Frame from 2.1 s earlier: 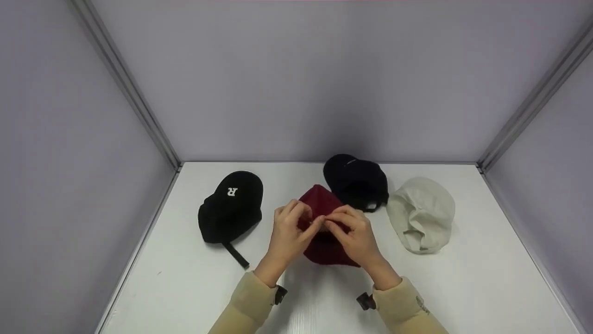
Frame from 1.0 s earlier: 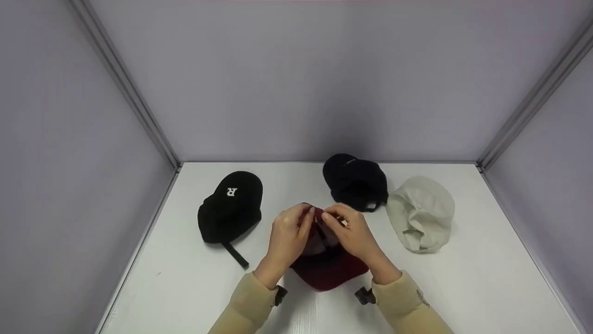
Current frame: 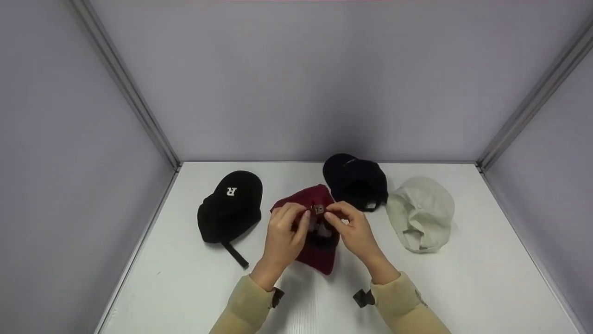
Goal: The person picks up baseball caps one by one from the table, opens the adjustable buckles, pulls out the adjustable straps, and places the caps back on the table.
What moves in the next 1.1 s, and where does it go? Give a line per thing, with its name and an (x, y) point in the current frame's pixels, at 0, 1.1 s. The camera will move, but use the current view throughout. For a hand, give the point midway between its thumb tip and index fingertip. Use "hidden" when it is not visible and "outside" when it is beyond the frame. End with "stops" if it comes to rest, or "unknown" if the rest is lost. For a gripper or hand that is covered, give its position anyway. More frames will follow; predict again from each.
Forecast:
burgundy baseball cap: (311, 226) (316, 254)

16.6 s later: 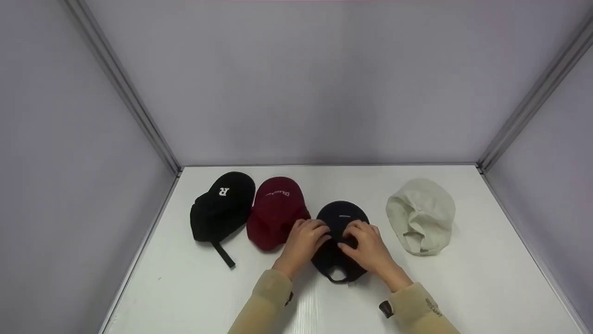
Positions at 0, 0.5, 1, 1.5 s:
navy baseball cap: (340, 242) (340, 250) (340, 256) (341, 257)

